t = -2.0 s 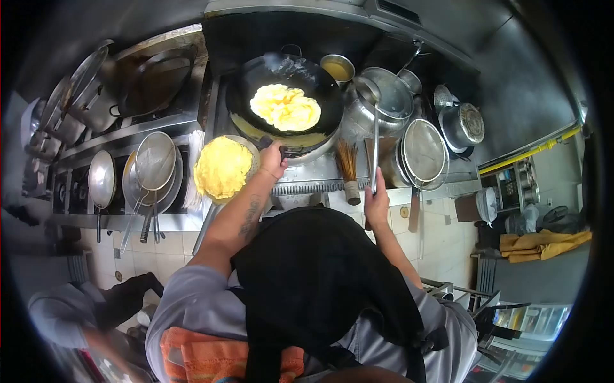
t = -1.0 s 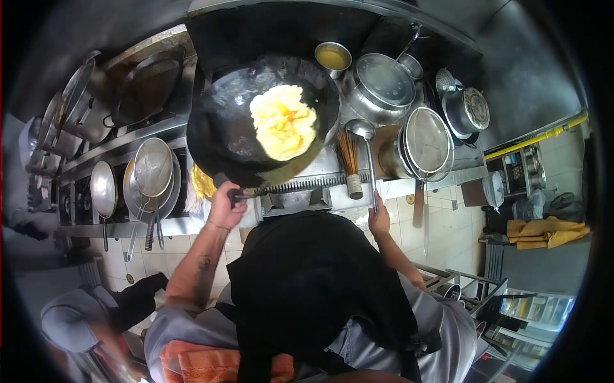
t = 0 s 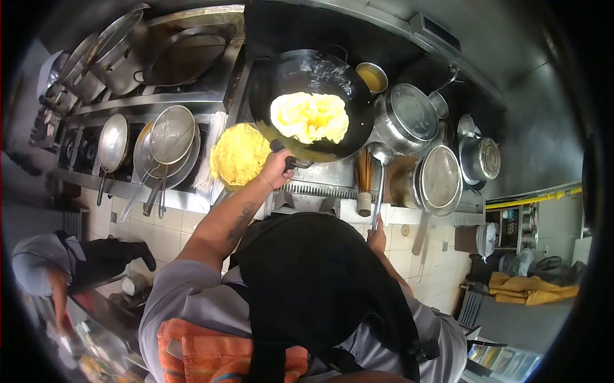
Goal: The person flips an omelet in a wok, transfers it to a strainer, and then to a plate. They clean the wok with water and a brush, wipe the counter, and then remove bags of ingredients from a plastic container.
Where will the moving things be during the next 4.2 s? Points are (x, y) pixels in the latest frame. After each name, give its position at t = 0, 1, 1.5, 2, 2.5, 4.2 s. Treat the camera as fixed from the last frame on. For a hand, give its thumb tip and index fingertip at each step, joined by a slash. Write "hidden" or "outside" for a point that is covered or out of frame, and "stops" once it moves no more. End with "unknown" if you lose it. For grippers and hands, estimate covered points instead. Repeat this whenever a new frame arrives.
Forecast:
long metal ladle: (381, 184) (366, 138) (395, 146) (384, 177) (360, 173) hidden
dark pot-holder cloth: (284, 155) (300, 145) (280, 185) (265, 198) (237, 228) (233, 224)
left hand: (290, 151)/(292, 155) (300, 124)/(308, 138) (283, 169)/(290, 181) (268, 186)/(275, 193) (229, 213)/(239, 221) (223, 208)/(232, 213)
right hand: (370, 229)/(381, 210) (379, 184)/(385, 161) (379, 195)/(392, 175) (376, 204)/(384, 195) (315, 185)/(310, 168) (532, 126)/(532, 109)

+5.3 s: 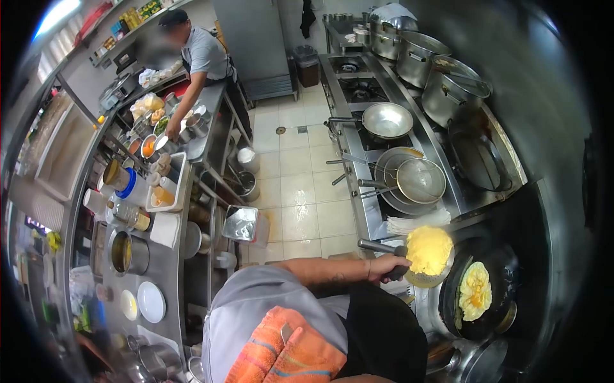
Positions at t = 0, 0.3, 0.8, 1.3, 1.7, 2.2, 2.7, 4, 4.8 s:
yellow omelet with browned patches: (475, 291) (475, 291) (475, 291) (475, 291) (475, 291) (475, 291) (476, 292) (463, 297) (472, 301)
long metal ladle: hidden hidden (440, 368) (440, 368) (440, 368) (440, 368) (440, 368) (462, 350) (462, 350)
dark pot-holder cloth: (398, 265) (395, 266) (413, 282) (420, 287) (420, 290) (420, 288) (455, 303) (452, 306) (452, 308)
left hand: (410, 260)/(406, 267) (407, 260)/(404, 267) (422, 283)/(418, 286) (433, 288)/(425, 293) (431, 292)/(424, 296) (429, 289)/(425, 294) (470, 296)/(459, 305) (461, 307)/(457, 310) (460, 308)/(457, 313)

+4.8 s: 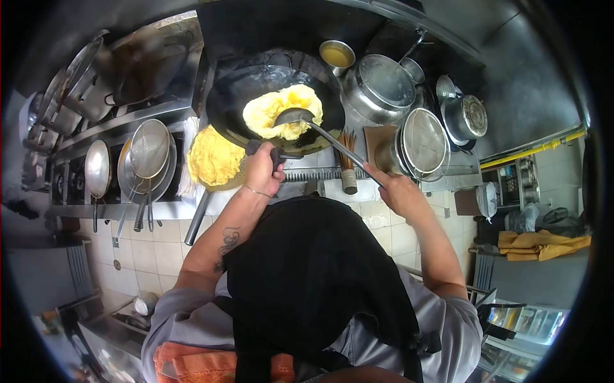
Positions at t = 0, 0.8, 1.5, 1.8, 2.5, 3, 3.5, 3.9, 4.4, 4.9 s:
black wok: (275, 103) (282, 102) (187, 29) (136, 102) (169, 171) (276, 89) (283, 86) stops
yellow omelet with browned patches: (282, 110) (286, 96) (192, 45) (130, 30) (168, 190) (272, 98) (282, 93) stops
long metal ladle: (332, 141) (363, 99) (408, 106) (417, 99) (384, 148) (370, 160) (345, 166) stops
dark pot-holder cloth: (268, 152) (258, 159) (164, 90) (148, 208) (193, 260) (256, 141) (269, 143) (223, 202) (205, 222) (206, 226)
left hand: (271, 141)/(277, 145) (262, 152)/(266, 154) (168, 82)/(176, 87) (145, 193)/(152, 189) (185, 248)/(191, 246) (259, 134)/(261, 139) (267, 124)/(277, 139) (220, 189)/(230, 198) (198, 211)/(206, 214) (200, 213)/(209, 218)
right hand: (387, 189)/(370, 161) (387, 168)/(389, 136) (392, 168)/(398, 149) (401, 162)/(407, 142) (382, 192)/(384, 174) (373, 197)/(380, 176) (477, 123)/(487, 125) (399, 11)/outside outside outside

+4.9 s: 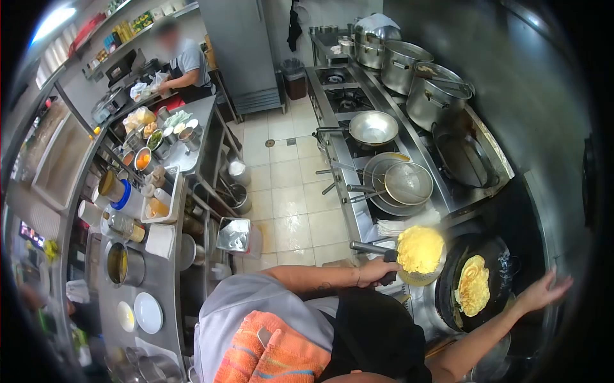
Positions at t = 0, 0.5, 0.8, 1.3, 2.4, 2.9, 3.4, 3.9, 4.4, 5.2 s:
long metal ladle: (445, 355) (445, 355) (445, 355) (445, 355) (445, 355) (445, 355) (445, 355) (440, 364) (444, 375) (476, 310)
dark pot-holder cloth: (390, 268) (386, 265) (387, 266) (391, 268) (391, 266) (392, 266) (392, 269) (412, 288) (434, 302) (418, 288)
left hand: (401, 263)/(396, 270) (398, 262)/(391, 268) (399, 262)/(392, 270) (403, 263)/(397, 270) (402, 262)/(394, 271) (405, 260)/(397, 269) (404, 266)/(398, 274) (421, 289)/(417, 293) (446, 301)/(439, 305) (429, 287)/(422, 293)
right hand: (556, 260)/(569, 263) (453, 273)/(456, 262) (419, 289)/(422, 278) (418, 290)/(420, 282) (416, 285)/(417, 278) (419, 283)/(420, 276) (422, 289)/(423, 280) (399, 376)/(408, 380) (392, 381)/outside (463, 322)/(470, 319)

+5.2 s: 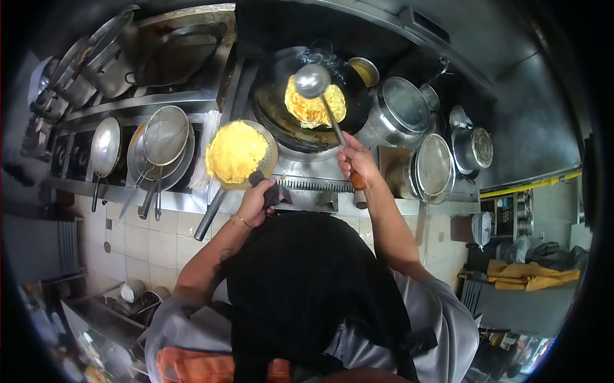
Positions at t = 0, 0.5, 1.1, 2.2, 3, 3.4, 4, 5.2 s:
long metal ladle: (335, 125) (335, 120) (328, 136) (334, 131) (333, 133) (352, 127) (340, 126) (352, 126)
dark pot-holder cloth: (267, 190) (257, 196) (255, 195) (263, 195) (253, 199) (258, 193) (279, 174) (306, 146)
left hand: (272, 176)/(276, 185) (261, 181)/(265, 189) (260, 181)/(264, 187) (267, 182)/(272, 189) (252, 187)/(260, 193) (261, 179)/(266, 184) (283, 159)/(288, 167) (313, 131)/(313, 140)
right hand: (341, 145)/(343, 130) (338, 141)/(343, 127) (335, 156)/(336, 140) (342, 173)/(346, 147) (346, 159)/(342, 141) (354, 155)/(359, 136) (345, 151)/(349, 133) (355, 155)/(361, 136)

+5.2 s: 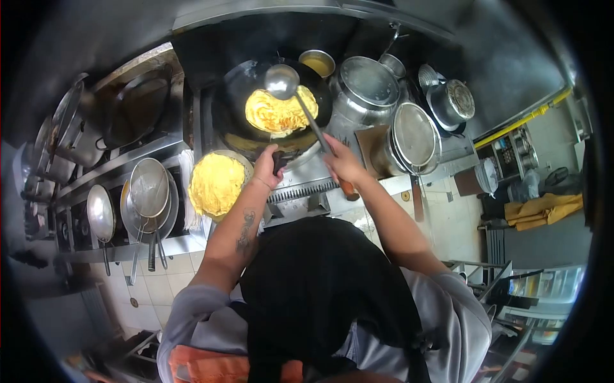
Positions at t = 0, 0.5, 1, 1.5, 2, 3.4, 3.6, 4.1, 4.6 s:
black wok: (273, 108) (272, 112) (273, 108) (265, 121) (268, 129) (132, 163) (144, 214) (198, 174) (267, 116)
yellow omelet with browned patches: (281, 110) (281, 109) (282, 109) (277, 126) (272, 128) (97, 97) (133, 211) (200, 184) (264, 120)
long metal ladle: (314, 125) (336, 120) (364, 163) (364, 173) (364, 173) (364, 173) (364, 173) (367, 168) (356, 151)
dark pot-holder cloth: (276, 160) (275, 159) (278, 159) (260, 184) (260, 199) (173, 265) (182, 297) (216, 265) (258, 168)
left hand: (277, 143)/(281, 151) (275, 141)/(279, 149) (277, 140)/(281, 148) (260, 174)/(262, 174) (258, 185)/(261, 189) (159, 245)/(159, 233) (180, 287)/(186, 285) (211, 252)/(217, 254) (260, 157)/(262, 163)
right hand: (324, 154)/(325, 134) (345, 170)/(352, 145) (368, 206)/(373, 185) (375, 214)/(381, 199) (380, 222)/(383, 207) (385, 184)/(384, 172) (382, 195)/(382, 187) (364, 205)/(367, 208) (361, 190)/(363, 167)

